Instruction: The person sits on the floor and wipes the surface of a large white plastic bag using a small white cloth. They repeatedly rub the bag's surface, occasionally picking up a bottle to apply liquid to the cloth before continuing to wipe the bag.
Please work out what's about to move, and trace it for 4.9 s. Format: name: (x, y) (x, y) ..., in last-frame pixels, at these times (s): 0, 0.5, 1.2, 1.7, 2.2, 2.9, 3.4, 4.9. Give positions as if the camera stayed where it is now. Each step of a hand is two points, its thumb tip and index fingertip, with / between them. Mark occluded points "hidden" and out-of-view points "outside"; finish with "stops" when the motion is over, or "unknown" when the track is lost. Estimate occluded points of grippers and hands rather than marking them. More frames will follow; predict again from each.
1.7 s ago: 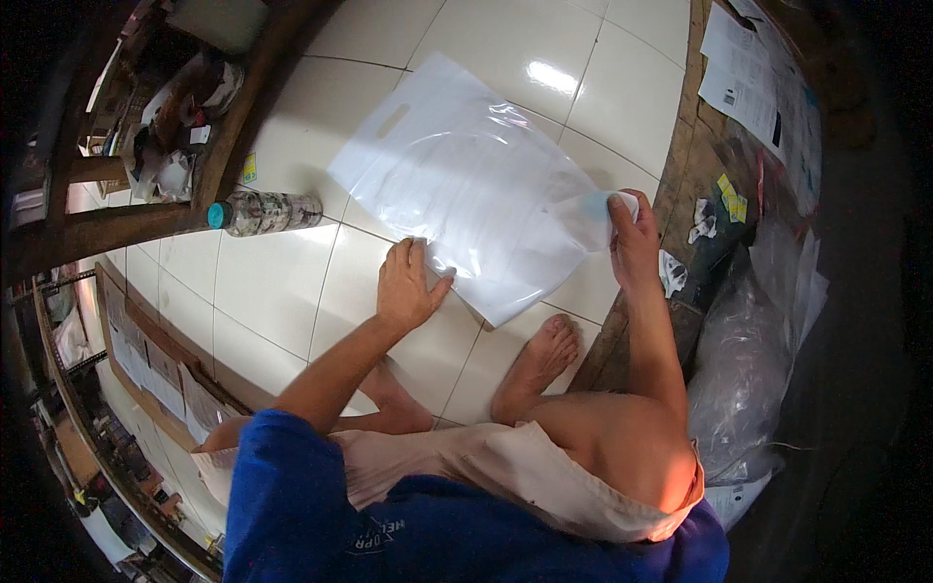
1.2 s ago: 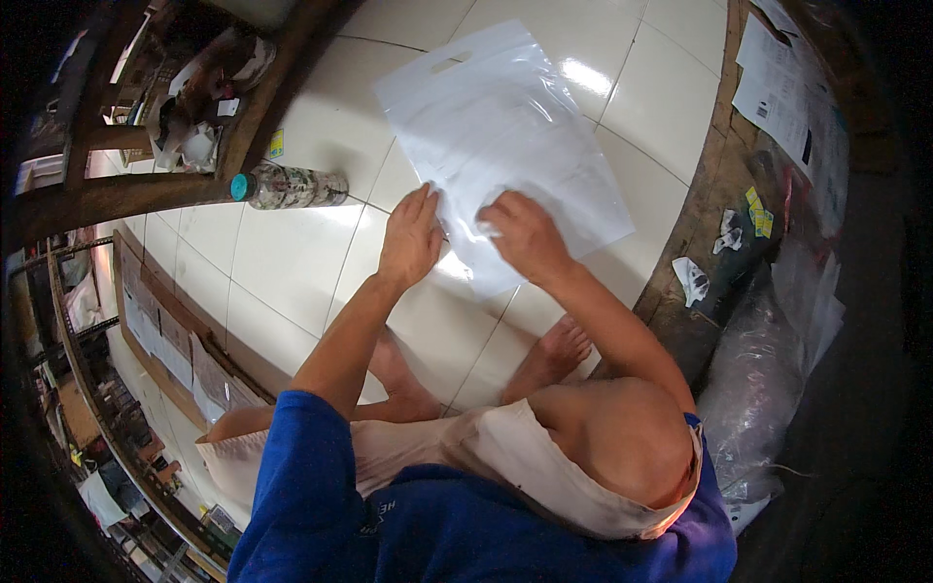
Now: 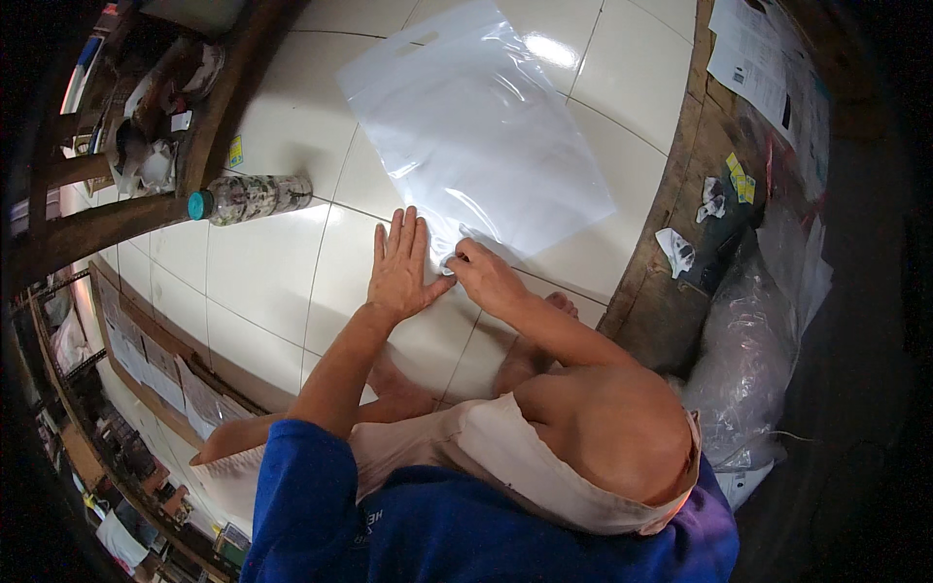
small white cloth: (453, 262) (571, 189) (500, 208) (570, 163) (570, 140) (543, 135) (552, 104) (428, 208)
right hand: (460, 276)/(456, 268) (559, 200)/(559, 183) (503, 219)/(497, 209) (561, 171)/(562, 162) (561, 145)/(560, 139) (534, 147)/(532, 138) (549, 108)/(551, 105) (456, 193)/(452, 189)

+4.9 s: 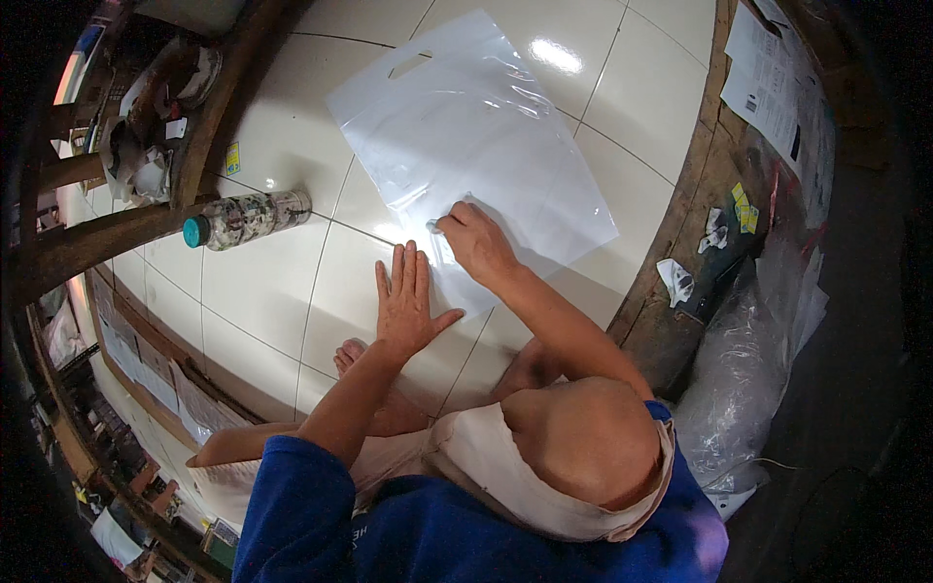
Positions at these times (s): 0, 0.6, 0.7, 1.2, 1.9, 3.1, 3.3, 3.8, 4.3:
small white cloth: (434, 226) (510, 184) (566, 137) (576, 137) (602, 215) (385, 160) (391, 138) (371, 155) (380, 171)
right hand: (464, 213)/(460, 208) (517, 185)/(513, 177) (561, 149)/(560, 142) (568, 145)/(570, 139) (603, 218)/(606, 209) (392, 162)/(392, 161) (392, 143)/(394, 142) (382, 154)/(380, 153) (388, 174)/(385, 174)

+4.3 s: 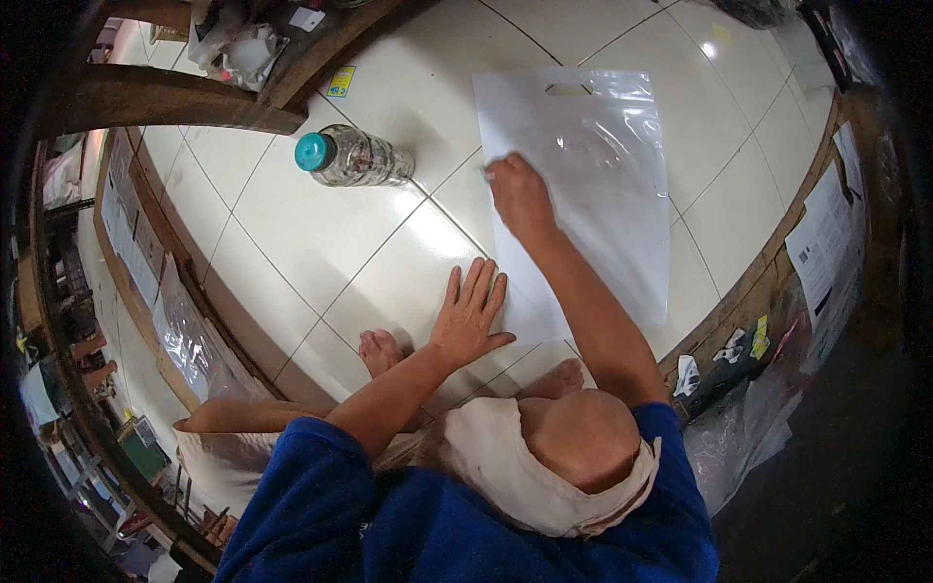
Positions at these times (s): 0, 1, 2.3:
small white cloth: (488, 172) (629, 130) (501, 146)
right hand: (495, 178)/(492, 177) (615, 136)/(619, 132) (529, 154)/(526, 138)

